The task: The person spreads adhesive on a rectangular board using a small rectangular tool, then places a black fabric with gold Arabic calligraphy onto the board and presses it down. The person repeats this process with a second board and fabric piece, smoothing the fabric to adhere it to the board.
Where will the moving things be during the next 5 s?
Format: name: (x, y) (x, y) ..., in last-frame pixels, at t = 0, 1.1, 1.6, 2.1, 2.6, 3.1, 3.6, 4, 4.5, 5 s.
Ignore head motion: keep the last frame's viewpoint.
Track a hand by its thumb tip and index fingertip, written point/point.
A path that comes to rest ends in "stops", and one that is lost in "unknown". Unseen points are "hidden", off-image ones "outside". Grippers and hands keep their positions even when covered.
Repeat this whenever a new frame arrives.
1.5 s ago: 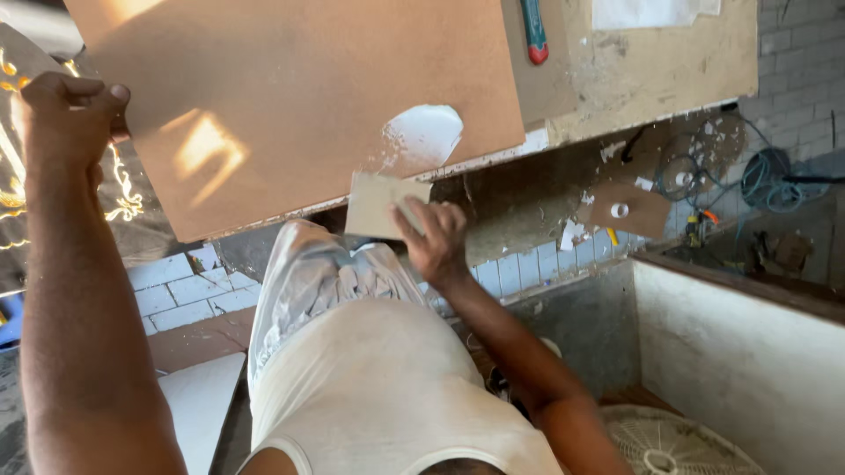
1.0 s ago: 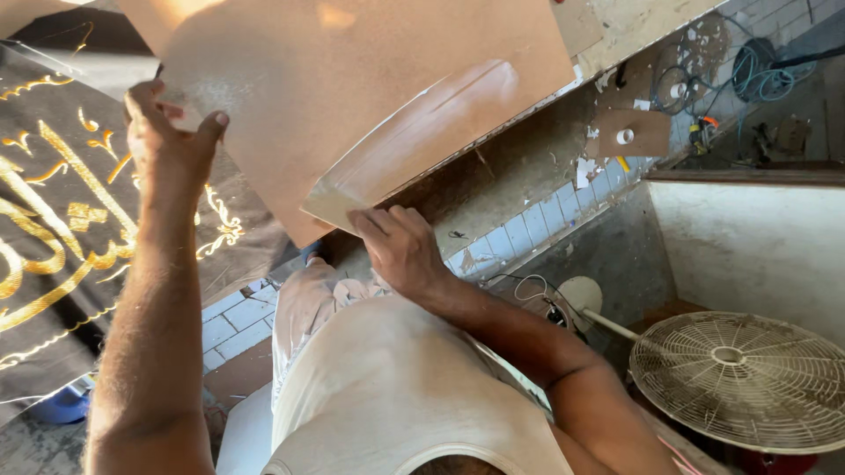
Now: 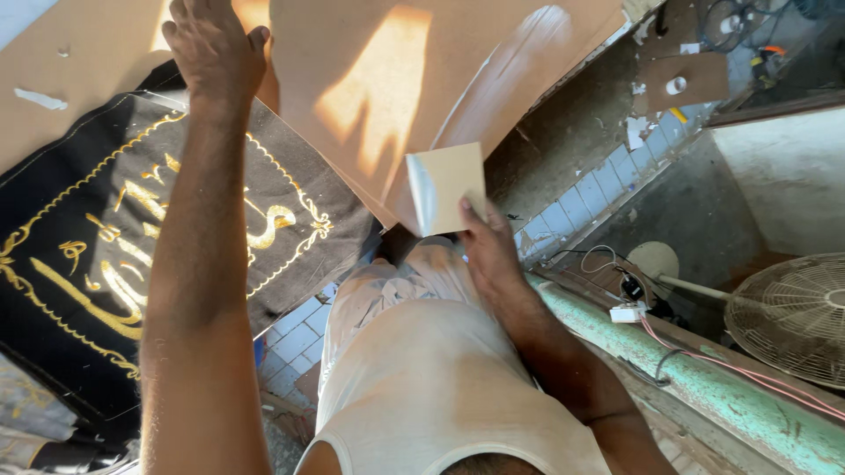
brown rectangular board: (422, 66) (432, 62) (425, 62) (441, 59) (486, 53) (404, 30) (382, 49) (388, 48) (416, 42) (419, 43)
small beige spreader card: (446, 189) (586, 120) (510, 105) (478, 199) (661, 143) outside outside (606, 7) (480, 72) (427, 123)
left hand: (276, 12)/outside (359, 134)/(355, 83) (366, 130)/(365, 90) (383, 150)/(385, 107) (412, 205)/(361, 135) (390, 218)/(341, 208) (395, 222)/(343, 215) (398, 220)/(348, 204) (316, 149)/(312, 157) (313, 131)/(306, 133)
right hand: (471, 204)/(462, 193) (586, 146)/(589, 137) (519, 133)/(522, 122) (496, 214)/(490, 210) (675, 153)/(668, 145) outside (607, 8)/outside (614, 36)/(612, 21) (499, 99)/(499, 94) (458, 151)/(461, 145)

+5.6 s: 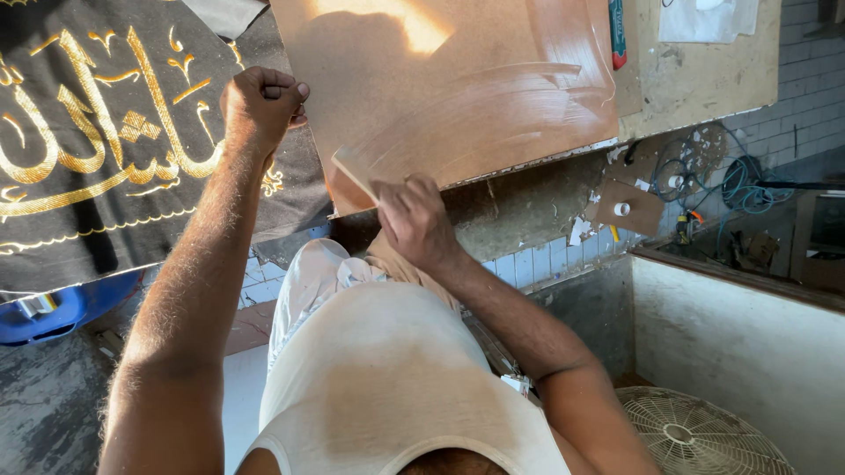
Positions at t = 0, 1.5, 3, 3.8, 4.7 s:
brown rectangular board: (442, 66) (500, 86) (526, 101) (466, 43) (458, 61)
small beige spreader card: (359, 175) (581, 150) (600, 229) (605, 80) (579, 125)
left hand: (304, 87)/(296, 87) (410, 180)/(405, 162) (493, 256)/(504, 207) (341, 218)/(288, 173) (329, 224)/(285, 188)
right hand: (372, 209)/(367, 195) (581, 180)/(589, 161) (612, 245)/(604, 230) (626, 88)/(611, 87) (576, 158)/(577, 147)

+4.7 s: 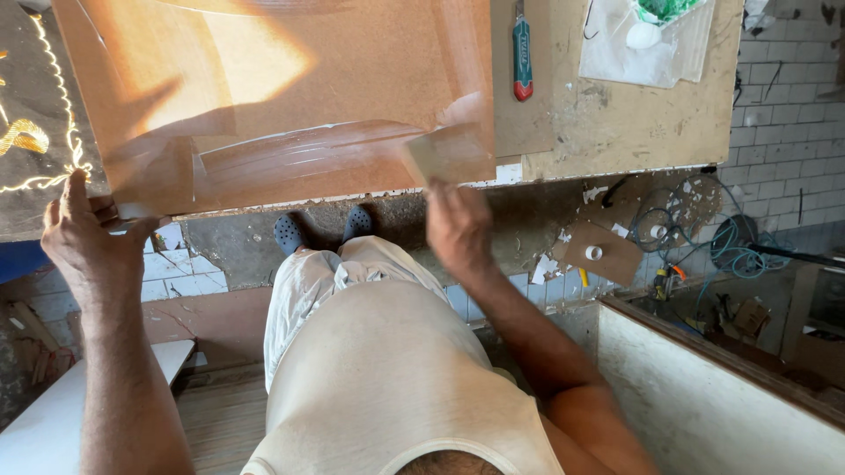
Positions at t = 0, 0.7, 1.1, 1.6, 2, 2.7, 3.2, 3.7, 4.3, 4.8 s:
small beige spreader card: (442, 157) outside (273, 99) (230, 204) (289, 102) (460, 141) (562, 135) stops
black fabric with gold calligraphy: (24, 112) (24, 112) (24, 112) (24, 112) (24, 112) (24, 112) (24, 112) (24, 112) outside hidden
left hand: (157, 226)/(87, 180) (170, 217)/(86, 174) (168, 217)/(79, 166) (170, 216)/(54, 163) (171, 221)/(65, 163) (177, 221)/(86, 173) (134, 226)/(96, 221) outside outside outside
right hand: (437, 192)/(437, 180) (452, 9)/(447, 8) (299, 113)/(295, 115) (269, 189)/(254, 186) (329, 116)/(330, 124) (487, 161)/(487, 156) (585, 183)/(593, 190) (553, 280)/(550, 278) (503, 354)/(509, 355) (163, 182)/(156, 148)

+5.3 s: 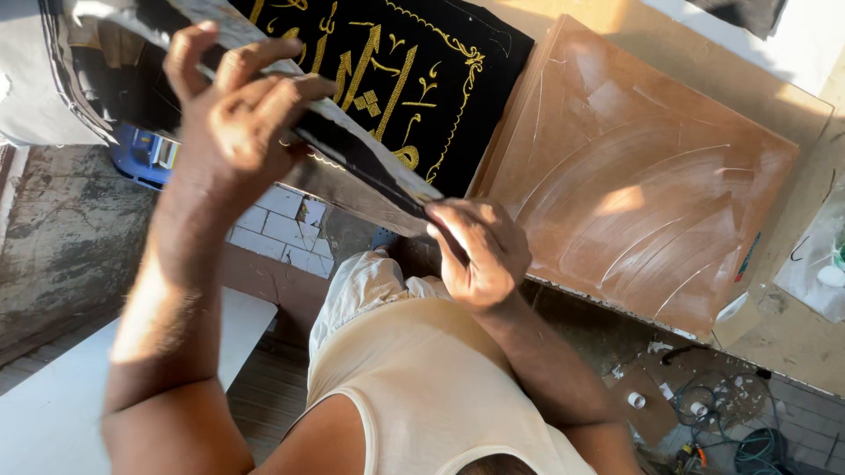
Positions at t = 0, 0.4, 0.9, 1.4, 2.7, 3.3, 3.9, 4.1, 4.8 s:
black fabric with gold calligraphy: (271, 106) (300, 228) (501, 353) (639, 355) (655, 201) (653, 194) (652, 190) (651, 189) (630, 184)
left hand: (306, 138)/(302, 101) (161, 184)/(155, 167) (276, 309)/(281, 289) (452, 242)/(455, 224) (577, 14)/(577, 10) (577, 3)/(576, 1) (579, 6)/(577, 10) (576, 8)/(576, 14) (506, 110)/(502, 114)
right hand: (434, 217)/(442, 202) (587, 383)/(595, 364) (720, 435)/(723, 428) (823, 426)/(811, 413) (817, 148)/(818, 155) (813, 140)/(804, 149) (816, 129)/(806, 136) (817, 127)/(808, 134) (750, 238)/(733, 235)

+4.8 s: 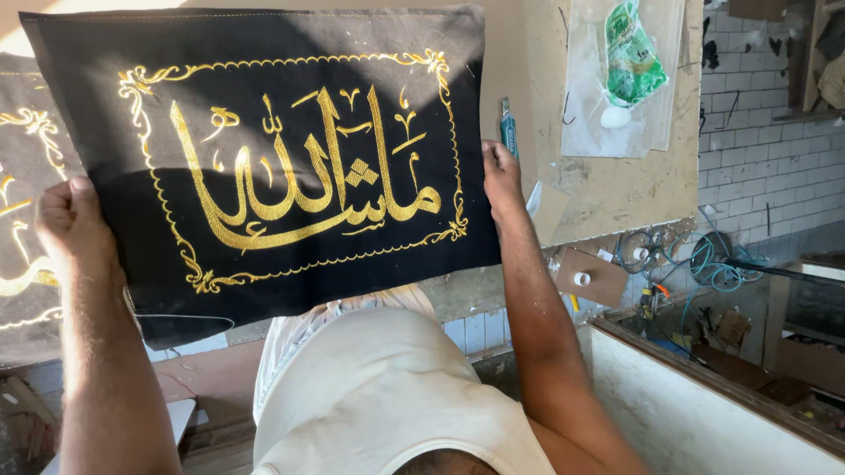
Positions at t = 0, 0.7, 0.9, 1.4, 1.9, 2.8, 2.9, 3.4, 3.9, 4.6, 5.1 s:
left hand: (80, 171)/(87, 175) (106, 265)/(111, 294) (102, 259)/(116, 299) (106, 258)/(138, 261) (73, 230)/(112, 257) (65, 152)/(52, 162) (199, 152)/(159, 154) (252, 167)/(163, 106) (201, 166)/(109, 119) (193, 104)/(97, 47) (194, 116)/(89, 49)
right hand: (483, 139)/(477, 139) (490, 214)/(494, 220) (489, 218)/(493, 227) (489, 217)/(493, 226) (503, 197)/(500, 210) (490, 150)/(498, 148) (453, 142)/(468, 120) (390, 152)/(416, 106) (266, 190)/(287, 111) (403, 91)/(447, 28) (379, 72)/(442, 18)

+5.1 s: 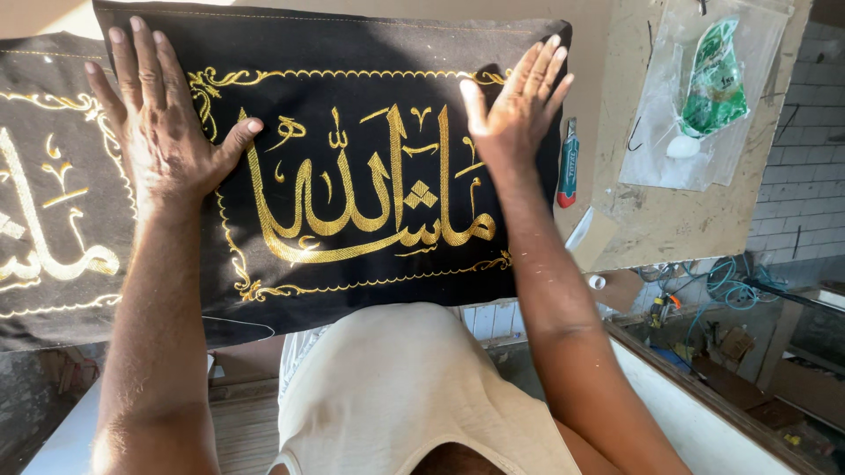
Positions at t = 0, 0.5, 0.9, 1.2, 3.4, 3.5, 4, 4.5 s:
left hand: (262, 124)/(153, 37) (244, 117)/(153, 34) (260, 193)/(175, 139) (269, 236)/(187, 183) (357, 324)/(334, 286) (340, 316)/(334, 287) (375, 334)/(302, 303) (372, 340)/(295, 304)
right hand: (453, 81)/(536, 33) (450, 68)/(529, 7) (488, 158)/(546, 116) (481, 199)/(536, 152) (328, 189)/(338, 107) (289, 170)/(290, 99) (300, 292)/(259, 239) (235, 213)/(199, 122)

